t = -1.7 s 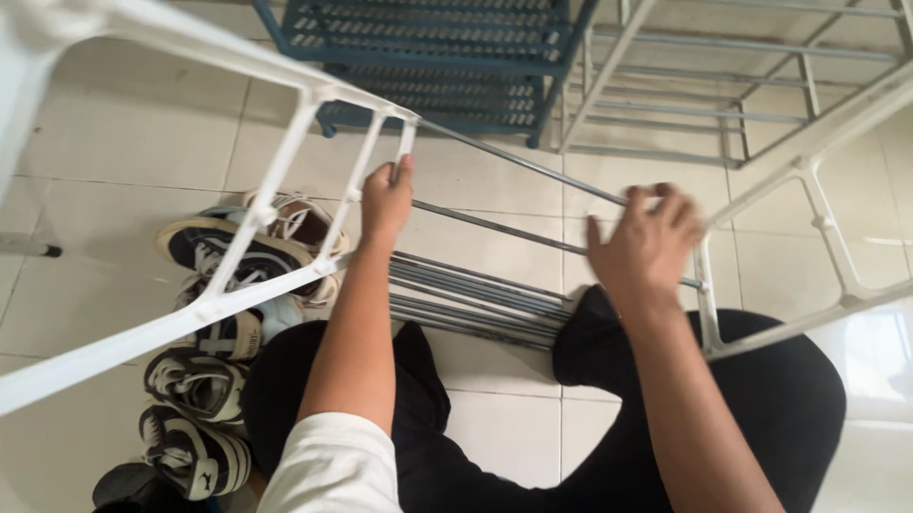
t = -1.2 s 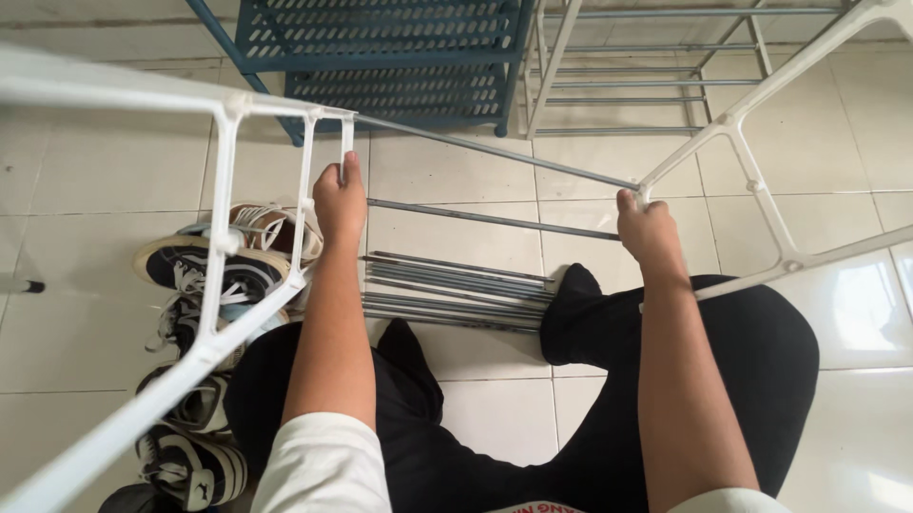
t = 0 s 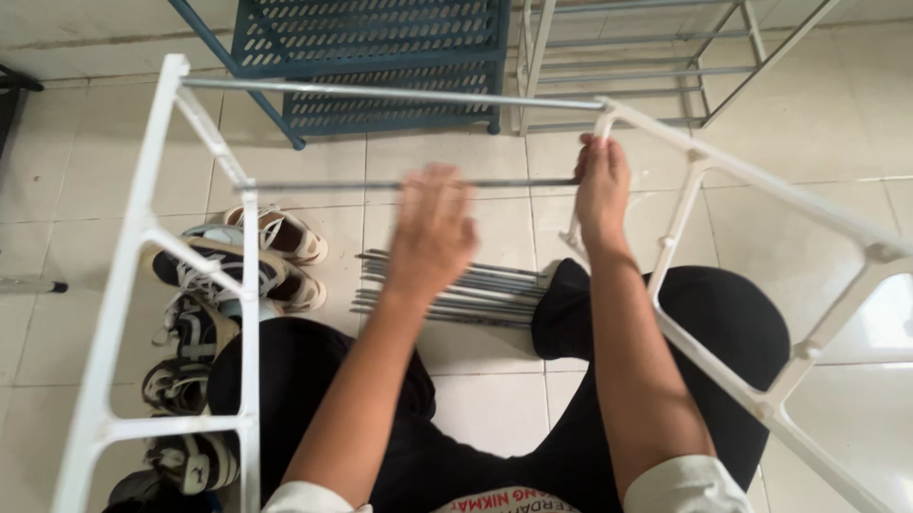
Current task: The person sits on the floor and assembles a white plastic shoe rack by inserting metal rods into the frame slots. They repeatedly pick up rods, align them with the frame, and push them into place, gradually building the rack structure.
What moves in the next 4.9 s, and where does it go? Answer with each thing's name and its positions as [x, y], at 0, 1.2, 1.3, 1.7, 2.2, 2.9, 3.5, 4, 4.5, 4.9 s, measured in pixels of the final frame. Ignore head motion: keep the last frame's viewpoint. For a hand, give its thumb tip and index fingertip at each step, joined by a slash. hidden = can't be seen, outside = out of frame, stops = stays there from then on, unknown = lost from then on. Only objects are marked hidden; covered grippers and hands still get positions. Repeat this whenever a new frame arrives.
white plastic side frame: [193, 271] [150, 350] [149, 353] [158, 349] [164, 320] [175, 280] [248, 297] [269, 319] [287, 289] [281, 294]
white plastic side frame: [778, 299] [752, 338] [753, 339] [762, 339] [760, 270] [721, 177] [670, 174] [629, 179] [627, 215] [619, 206]
gray metal rod: [414, 184] [386, 237] [386, 234] [371, 196] [381, 236] [376, 238] [412, 206] [411, 223] [422, 232] [420, 245]
gray metal rod: [389, 93] [318, 142] [317, 145] [329, 140] [339, 136] [360, 150] [432, 200] [433, 193] stops
left hand: [469, 216]/[466, 183] [533, 199]/[524, 205] [537, 202]/[521, 204] [541, 189]/[526, 191] [537, 197]/[513, 211] [505, 214]/[488, 211] [415, 173]/[425, 181] [384, 186]/[389, 178] [380, 211]/[382, 211] [382, 241]/[330, 237]
right hand: [601, 140]/[582, 142] [565, 166]/[546, 186] [561, 168]/[542, 188] [561, 171]/[542, 185] [551, 172]/[536, 190] [532, 189]/[529, 206] [530, 224]/[527, 234] [520, 242]/[540, 231] [526, 260]/[531, 256] [520, 255]/[530, 242]

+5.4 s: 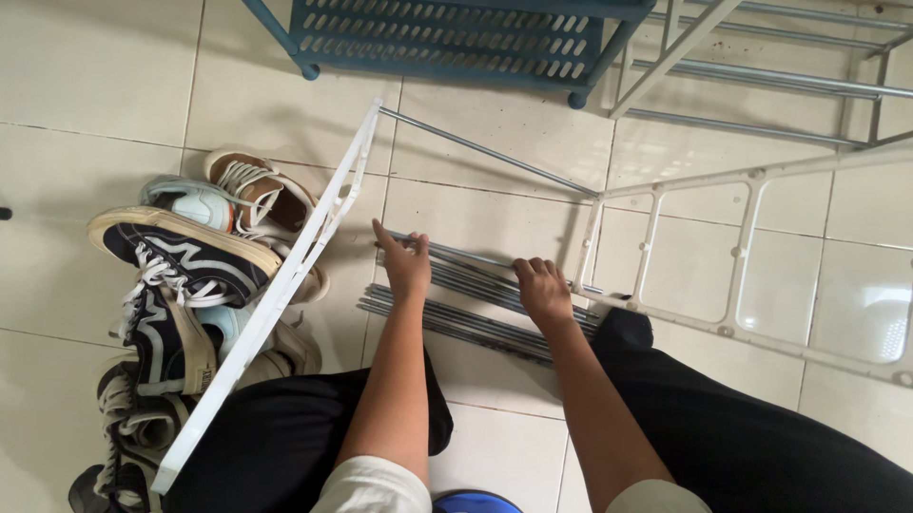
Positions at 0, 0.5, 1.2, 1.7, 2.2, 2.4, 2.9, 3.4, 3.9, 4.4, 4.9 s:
white plastic side frame: [292, 278] [292, 278] [282, 291] [246, 263] [149, 459] outside [215, 465] [298, 366] [304, 345] [316, 351] [238, 410]
white plastic side frame: [740, 254] [740, 254] [781, 312] [866, 438] outside outside outside outside outside outside outside
gray metal rod: [478, 256] [482, 265] [487, 273] [523, 273] stops
gray metal rod: [488, 152] [488, 152] [497, 161] [508, 42] [418, 80] [443, 120] [440, 242] [457, 273] [446, 247] [452, 261] [443, 221]
left hand: [423, 239]/[375, 223] [420, 248]/[406, 237] [405, 232]/[368, 216] [404, 142]/[329, 97] outside outside [730, 232]/[696, 227] [664, 242]/[634, 248] [627, 211]/[616, 210] [630, 224]/[623, 224] [642, 214]/[600, 223]
right hand: [519, 275]/[519, 266] [533, 279]/[534, 261] [601, 248]/[596, 253] [693, 171]/[680, 184] outside/[909, 181] outside [782, 203]/[714, 220] [681, 226]/[655, 212] [675, 186]/[643, 200] [639, 197]/[632, 205] [853, 37]/[772, 88]

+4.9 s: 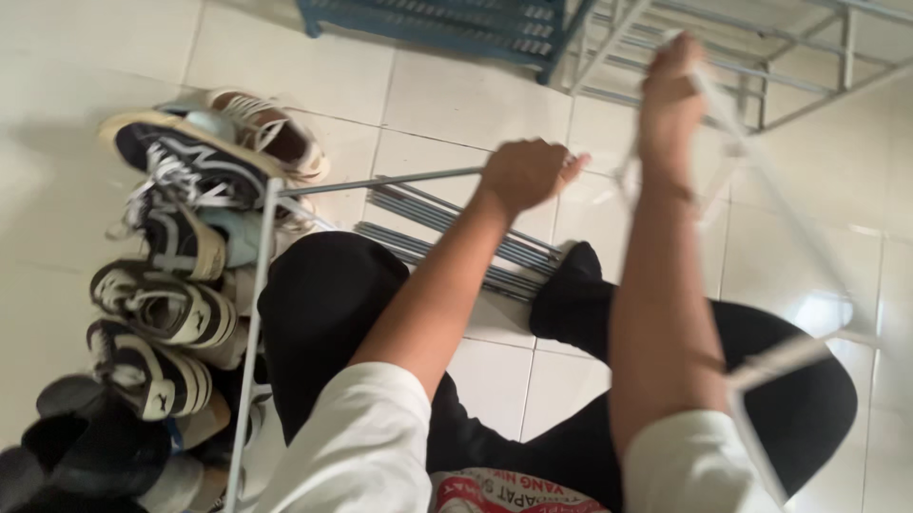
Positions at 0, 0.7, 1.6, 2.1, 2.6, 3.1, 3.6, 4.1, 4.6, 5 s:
white plastic side frame: [261, 299] [258, 263] [327, 243] [314, 238] [294, 250] [295, 225] [309, 217] [303, 215] [316, 197] [365, 155]
white plastic side frame: [778, 299] [787, 158] [679, 216] [680, 199] [659, 209] stops
gray metal rod: [428, 175] [394, 204] [422, 225] [418, 222] [405, 229] [436, 192] [457, 179] [433, 193] [467, 149] [559, 133]
left hand: [579, 156]/[549, 171] [540, 179]/[512, 192] [540, 214]/[521, 212] [525, 219]/[519, 218] [504, 225]/[510, 178] [379, 192]/[370, 169] [359, 184]/[322, 200] [319, 241]/[282, 213] [321, 193]/[307, 191] [399, 140]/[382, 131]
right hand: [692, 32]/[653, 67] [594, 174]/[600, 183] [577, 250]/[589, 257] [586, 244]/[601, 250] [515, 234]/[517, 214] [524, 214]/[553, 218] [537, 223]/[560, 236] [521, 214]/[537, 210] [552, 193]/[568, 189] [540, 159]/[563, 131]

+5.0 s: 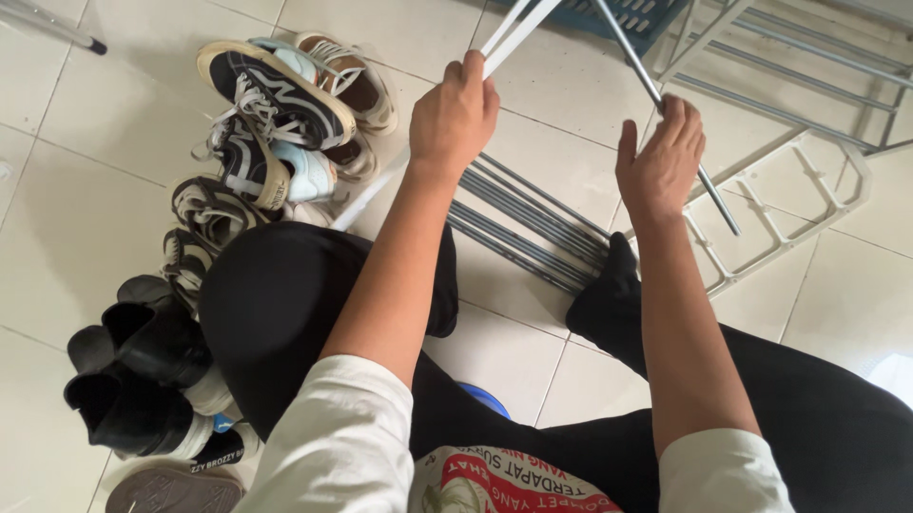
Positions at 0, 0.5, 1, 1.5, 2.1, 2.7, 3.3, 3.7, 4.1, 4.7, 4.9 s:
white plastic side frame: [449, 93] [437, 70] [385, 45] [578, 21] [555, 27] [330, 70] [314, 110] [299, 153] [260, 138] [291, 195] [278, 180]
gray metal rod: [659, 103] [673, 60] [678, 94] [808, 266] [731, 273] [675, 260] [682, 281] [650, 243] [699, 296] [631, 235] [668, 303]
left hand: [488, 81]/[473, 68] [544, 57]/[563, 15] [510, 144]/[478, 152] [530, 107]/[522, 87] [580, 145]/[594, 120] [538, 116]/[526, 126] [524, 123]/[512, 126] [508, 99]/[504, 110] [504, 99]/[498, 106] [501, 102]/[496, 101] [501, 106]/[494, 110]
right hand: [630, 129]/[665, 101] [669, 46]/outside [668, 102]/[676, 78] [626, 148]/[635, 145] [583, 140]/[590, 147] [533, 156]/[539, 151] [522, 146]/[527, 166] [514, 141]/[523, 137] [518, 123]/[519, 139] [497, 121]/[505, 129] [493, 118]/[494, 132]

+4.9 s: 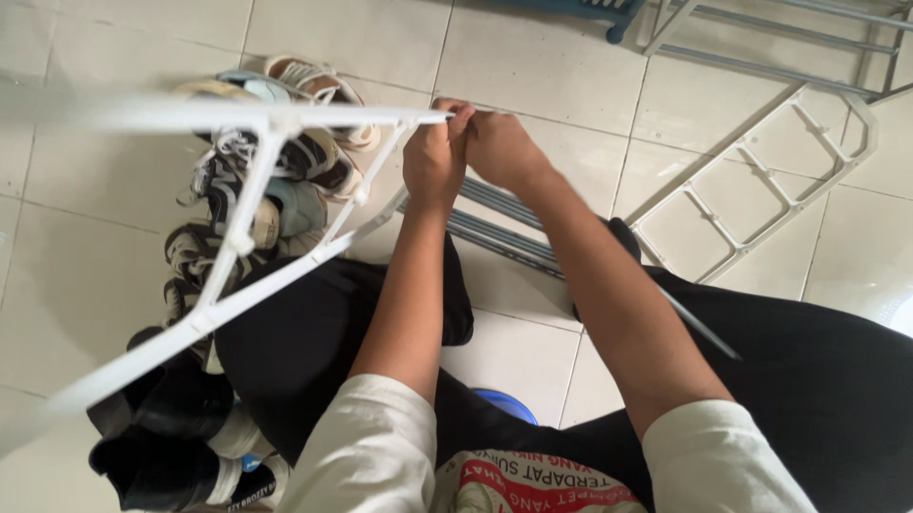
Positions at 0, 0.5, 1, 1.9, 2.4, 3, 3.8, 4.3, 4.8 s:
white plastic side frame: [245, 214] [154, 172] [231, 144] [242, 139] [214, 102] [241, 26] [483, 19] [466, 50] outside
gray metal rod: [663, 294] [647, 276] [633, 269] [535, 170] [504, 166] [545, 179] stops
left hand: [467, 107]/[463, 111] [396, 89]/[403, 101] [406, 126]/[405, 138] [407, 148]/[408, 151] [413, 141]/[415, 161] [421, 127]/[416, 153] [490, 267]/[510, 271] [507, 203]/[462, 195] [461, 128]/[461, 122]
right hand: [463, 119]/[466, 132] [494, 174]/[498, 168] [581, 246]/[574, 230] [525, 173]/[507, 157] [502, 176]/[499, 163] [539, 198]/[545, 191] [564, 202]/[547, 198] [692, 212]/[702, 175] [513, 220]/[508, 197]

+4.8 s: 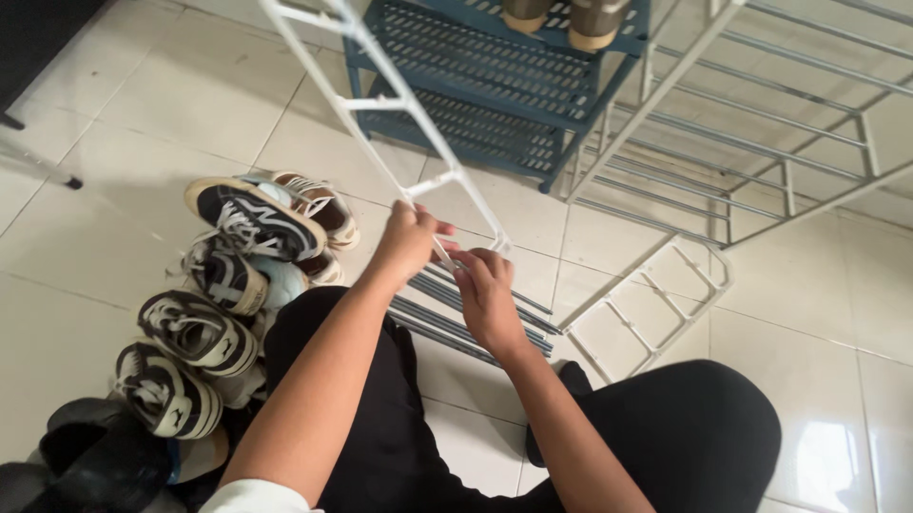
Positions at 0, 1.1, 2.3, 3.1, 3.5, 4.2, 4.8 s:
white plastic side frame: [374, 104] [311, 157] [413, 60] outside outside outside outside
gray metal rod: hidden [453, 324] [551, 131] [718, 116] [662, 154] [657, 221] [623, 193]
left hand: [426, 210]/[426, 208] [323, 221]/[323, 217] [358, 156]/[383, 159] [536, 196]/[539, 172] [510, 147]/[506, 136] [492, 96]/[505, 99] [425, 89]/[441, 86]
right hand: [460, 272]/[457, 257] [449, 328]/[454, 316] [562, 170]/[563, 153] [694, 159]/[721, 137] [658, 186]/[664, 188] [623, 211]/[638, 218] [580, 184]/[600, 189]

